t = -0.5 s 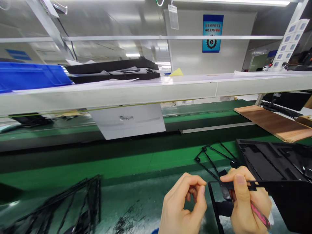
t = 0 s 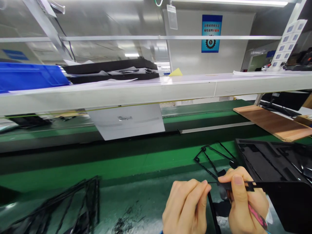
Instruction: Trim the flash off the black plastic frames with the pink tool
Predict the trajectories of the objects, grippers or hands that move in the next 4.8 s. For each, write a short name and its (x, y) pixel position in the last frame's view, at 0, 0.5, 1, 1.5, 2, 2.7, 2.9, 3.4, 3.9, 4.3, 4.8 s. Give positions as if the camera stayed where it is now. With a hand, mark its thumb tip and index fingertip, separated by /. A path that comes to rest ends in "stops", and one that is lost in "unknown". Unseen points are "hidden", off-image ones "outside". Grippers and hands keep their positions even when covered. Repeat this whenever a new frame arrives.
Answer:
black plastic frame: (259, 192) (264, 188) (262, 189) (263, 190) (262, 192) (250, 205) (249, 200) (250, 203) (251, 209) (251, 202) (257, 197)
pink trimming tool: (255, 214) (262, 205) (258, 206) (263, 209) (261, 213) (239, 227) (241, 223) (242, 227) (243, 230) (244, 226) (255, 221)
left hand: (200, 185)/(209, 188) (210, 192)/(209, 207) (196, 183)/(204, 198) (208, 180)/(206, 204) (209, 180)/(211, 200) (202, 192)/(198, 212) (202, 193)/(199, 212) (202, 197)/(199, 216) (202, 198)/(199, 222) (201, 195)/(201, 219) (213, 200)/(212, 198)
right hand: (237, 175)/(221, 185) (244, 170)/(225, 180) (242, 170)/(223, 179) (247, 169)/(227, 179) (242, 175)/(225, 182) (228, 193)/(211, 196) (227, 190)/(211, 194) (228, 195)/(213, 197) (233, 200)/(214, 204) (233, 192)/(216, 199) (238, 185)/(220, 192)

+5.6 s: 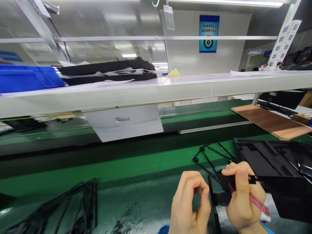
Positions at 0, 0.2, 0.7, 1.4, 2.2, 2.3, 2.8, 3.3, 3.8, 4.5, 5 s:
black plastic frame: (259, 189) (260, 185) (261, 186) (261, 189) (262, 193) (261, 198) (264, 203) (265, 212) (268, 194) (268, 190) (266, 187)
pink trimming tool: (257, 203) (257, 195) (256, 198) (250, 203) (257, 213) (257, 219) (261, 223) (257, 230) (268, 214) (263, 202) (254, 188)
left hand: (205, 185)/(211, 194) (204, 187)/(208, 197) (203, 190)/(208, 199) (206, 195)/(211, 202) (208, 187)/(215, 189) (207, 187)/(215, 189) (208, 190)/(214, 197) (209, 188)/(214, 194) (204, 189)/(209, 196) (212, 187)/(213, 196) (210, 200)/(214, 209)
right hand: (242, 170)/(222, 180) (242, 165)/(223, 175) (243, 167)/(223, 175) (237, 169)/(221, 171) (243, 175)/(225, 176) (246, 181)/(226, 178) (254, 188)/(231, 186) (257, 202)/(233, 190) (258, 176)/(236, 176) (252, 169)/(233, 172) (247, 161)/(229, 163)

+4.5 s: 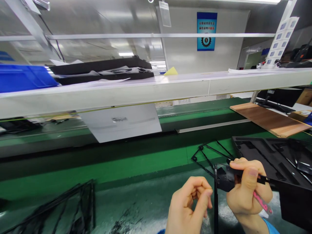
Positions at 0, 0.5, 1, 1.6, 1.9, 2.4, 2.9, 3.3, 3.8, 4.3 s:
black plastic frame: (264, 189) (262, 185) (262, 178) (264, 186) (244, 189) (253, 186) (253, 186) (252, 187) (251, 186) (255, 184)
pink trimming tool: (260, 200) (250, 187) (252, 175) (253, 190) (244, 180) (232, 166) (232, 168) (230, 174) (229, 161) (247, 161)
left hand: (209, 186)/(210, 195) (207, 199)/(212, 208) (230, 219)/(231, 223) (211, 189)/(215, 196) (200, 178)/(204, 184) (200, 184)/(207, 187) (205, 193)/(209, 198) (198, 180)/(206, 180) (201, 185)/(203, 191) (194, 177)/(196, 187)
right hand: (249, 167)/(230, 170) (244, 160)/(226, 162) (244, 152)/(226, 157) (246, 161)/(228, 161) (202, 157)/(202, 171) (214, 150)/(210, 166) (215, 150)/(211, 167) (218, 153)/(212, 164) (216, 145)/(212, 160) (231, 142)/(223, 156)

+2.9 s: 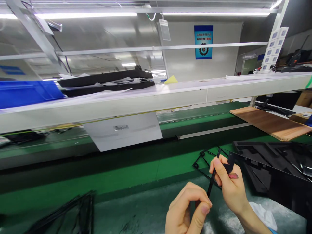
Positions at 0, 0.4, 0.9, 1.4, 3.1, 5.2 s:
pink trimming tool: (233, 175) (232, 182) (230, 168) (248, 168) (230, 161) (246, 175)
left hand: (207, 203)/(211, 209) (200, 189)/(207, 189) (202, 195)/(205, 201) (195, 186)/(197, 197) (200, 190)/(204, 196) unknown
right hand: (215, 157)/(212, 174) (218, 160)/(213, 172) (216, 151)/(213, 167) (231, 148)/(224, 163) (213, 151)/(218, 169) (227, 156)/(225, 178)

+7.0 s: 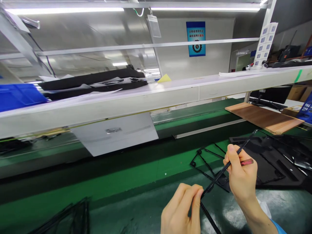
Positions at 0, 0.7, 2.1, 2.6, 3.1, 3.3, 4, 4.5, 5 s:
black plastic frame: (257, 187) (253, 181) (256, 178) (254, 197) (254, 200) (252, 200) (244, 197) (243, 197) (244, 201)
pink trimming tool: (246, 162) (211, 178) (226, 175) (235, 191) (246, 186) (243, 188) (222, 167) (228, 162) (228, 181)
left hand: (195, 190)/(202, 192) (190, 190)/(195, 186) (190, 196)/(198, 204) (198, 204)/(204, 206) unknown
right hand: (229, 145)/(228, 164) (195, 166)/(198, 184) (207, 159)/(208, 179) (216, 170)/(210, 185) (227, 163)/(217, 174) (225, 163)/(217, 173) (206, 154)/(202, 174) (212, 149)/(209, 171) (213, 161)/(207, 181)

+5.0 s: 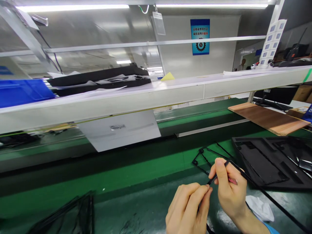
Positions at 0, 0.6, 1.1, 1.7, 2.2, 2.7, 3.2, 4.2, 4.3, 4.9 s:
black plastic frame: (249, 201) (244, 205) (249, 200) (252, 196) (253, 199) (252, 198) stops
pink trimming tool: (233, 181) (230, 190) (227, 172) (236, 167) (236, 168) (234, 160) (237, 163) (225, 167) stops
left hand: (203, 187)/(209, 190) (199, 189)/(205, 198) (197, 191)/(205, 198) (201, 192)/(203, 186) (206, 192)/(209, 196) (194, 184)/(197, 196) (197, 201)/(202, 201) (190, 181)/(193, 193) (189, 182)/(192, 194) (191, 186)/(196, 189)
right hand: (217, 161)/(211, 180) (214, 166)/(210, 187) (211, 155)/(208, 179) (222, 149)/(217, 171) (222, 149)/(215, 171) (220, 146)/(216, 169) (224, 147)/(220, 168) (207, 153)/(207, 176) (206, 155)/(208, 177) (211, 153)/(209, 176)

